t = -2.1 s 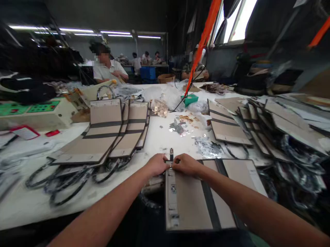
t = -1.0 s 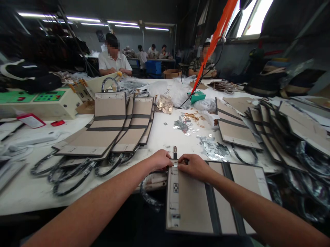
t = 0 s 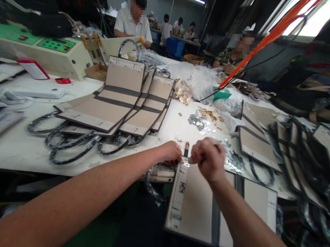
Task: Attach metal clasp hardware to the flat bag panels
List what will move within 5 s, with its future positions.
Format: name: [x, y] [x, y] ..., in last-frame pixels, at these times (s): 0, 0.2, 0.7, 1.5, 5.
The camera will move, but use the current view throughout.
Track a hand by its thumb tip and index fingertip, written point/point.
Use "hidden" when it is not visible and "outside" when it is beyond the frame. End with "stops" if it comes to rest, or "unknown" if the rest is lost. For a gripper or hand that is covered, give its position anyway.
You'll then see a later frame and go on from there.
beige and black bag panel with handles: [223, 209] [223, 212] [224, 209] [212, 193] [258, 132]
beige and black bag panel with handles: [112, 98] [112, 98] [112, 98] [112, 98] [157, 202]
small hand tool with pale tip: [199, 158] [198, 155] [193, 155] [203, 158] [214, 246]
left hand: [183, 166]/[183, 159] [183, 166]/[183, 159] [183, 164]/[182, 158] [189, 161]/[182, 156] unknown
right hand: [200, 143]/[202, 158] [190, 144]/[194, 158] [193, 146]/[196, 159] [196, 157]/[196, 161] [218, 203]/[201, 194]

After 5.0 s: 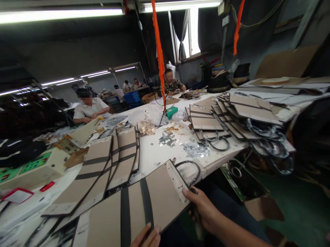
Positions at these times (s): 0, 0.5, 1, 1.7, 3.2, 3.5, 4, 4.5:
beige and black bag panel with handles: [131, 214] [143, 223] [142, 221] [141, 231] [139, 232] [139, 235] stops
small hand tool with pale tip: [197, 221] [207, 235] [209, 234] [185, 182] [190, 151] [188, 152] [173, 170] [173, 171]
small silver backing plate: hidden hidden hidden hidden hidden [188, 156] [173, 179] [174, 179]
right hand: [183, 189]/[182, 192] [192, 206]/[191, 211] [197, 208]/[197, 220] [180, 181]/[177, 176] [189, 156]/[189, 156] [187, 155]/[188, 157] [173, 178]/[174, 180] [175, 178]/[174, 178]

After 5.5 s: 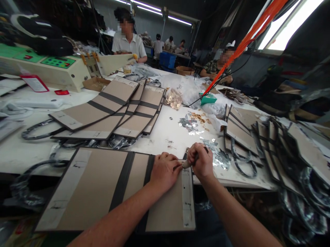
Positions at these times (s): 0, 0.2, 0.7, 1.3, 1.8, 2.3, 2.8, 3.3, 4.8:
beige and black bag panel with handles: [128, 191] [127, 193] [128, 189] [128, 189] [130, 191] [133, 189] [132, 187] [133, 184] [134, 182]
small hand tool with pale tip: [194, 158] [195, 155] [189, 156] [188, 153] [196, 154] [193, 157] [202, 154] [204, 158] [196, 180]
left hand: [182, 167]/[182, 167] [181, 167]/[183, 167] [178, 159]/[174, 159] [178, 158]/[175, 159] [180, 159]/[175, 159] [178, 163]/[177, 156] [171, 227]/[186, 199] [170, 228]/[187, 196] [178, 225]/[188, 188]
right hand: [196, 141]/[196, 154] [191, 143]/[191, 155] [181, 146]/[185, 159] [182, 144]/[185, 158] [192, 142]/[194, 153] [187, 147]/[189, 156] [198, 139]/[199, 152] [193, 155]/[196, 165] [190, 180]/[191, 181]

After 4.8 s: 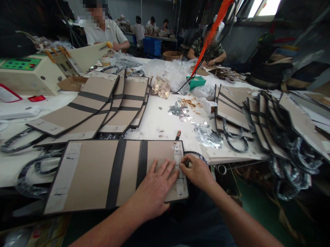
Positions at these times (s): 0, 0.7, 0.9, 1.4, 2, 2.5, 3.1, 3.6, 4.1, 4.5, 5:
beige and black bag panel with handles: [125, 175] [126, 173] [126, 174] [125, 175] [126, 170] [126, 165] [126, 165] [127, 159] [127, 161] [126, 167] [125, 175]
small hand tool with pale tip: [188, 163] [186, 161] [184, 161] [184, 162] [180, 162] [200, 139] [202, 130] hidden hidden hidden [186, 161]
small silver backing plate: hidden hidden hidden hidden hidden hidden hidden hidden hidden [196, 119] [177, 164]
left hand: [172, 205]/[180, 172] [171, 200]/[180, 169] [172, 201]/[180, 169] [172, 203]/[180, 170] [164, 198]/[179, 172] [159, 194]/[178, 171] [165, 180]/[177, 170] [173, 177]/[176, 171] [173, 177]/[176, 171] [168, 184]/[177, 171] [171, 203]/[179, 172]
right hand: [182, 164]/[183, 165] [181, 163]/[183, 164] [179, 162]/[180, 164] [180, 163]/[181, 166] [179, 165]/[178, 162] [197, 142]/[194, 138] [200, 135]/[199, 134] [191, 123]/[192, 121] [191, 123]/[193, 122] [197, 119]/[196, 120] [179, 169]/[176, 163]

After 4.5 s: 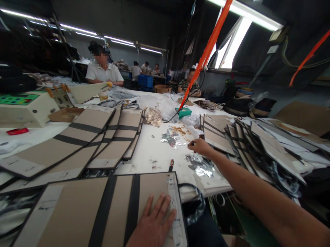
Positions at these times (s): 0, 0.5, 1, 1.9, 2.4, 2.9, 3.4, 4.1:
beige and black bag panel with handles: [116, 212] [115, 224] [116, 223] [116, 222] [117, 220] [118, 218] [116, 219] [116, 216]
small hand tool with pale tip: hidden [183, 196] [184, 196] [181, 196] [196, 192] [185, 191] [181, 192] [177, 190]
small silver backing plate: [189, 147] [175, 201] stops
left hand: [166, 231]/[176, 211] outside/[178, 212] outside/[178, 210] outside/[178, 210] outside/[178, 212] outside/[177, 210] outside/[176, 210] outside/[175, 209]
right hand: [190, 147]/[189, 148] [177, 208]/[173, 200] [177, 208]/[175, 202] [176, 205]/[173, 202] [183, 180]/[190, 191] [195, 168]/[197, 180] [179, 176]/[183, 193] [172, 182]/[179, 199]

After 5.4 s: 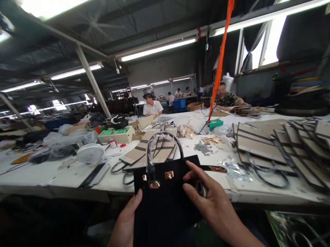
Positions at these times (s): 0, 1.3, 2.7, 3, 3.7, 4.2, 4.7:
beige and black bag panel with handles: [166, 202] [224, 183] [227, 189] [224, 189] [222, 189] [225, 189] [238, 200]
small hand tool with pale tip: [202, 189] [221, 145] [194, 170] [192, 171] [188, 164] [193, 170] [203, 178]
small silver backing plate: hidden [202, 177] [199, 190] stops
left hand: [138, 189]/[161, 187] [181, 179]/[184, 170] [194, 187]/[197, 189] [194, 186]/[197, 188] [194, 187]/[198, 189] [194, 188]/[197, 189] [197, 195]/[197, 195]
right hand: [185, 184]/[186, 162] [217, 160]/[214, 161] [195, 159]/[198, 169] [191, 161]/[195, 171] [187, 155]/[191, 164] [190, 164]/[194, 174] [200, 177]/[200, 178]

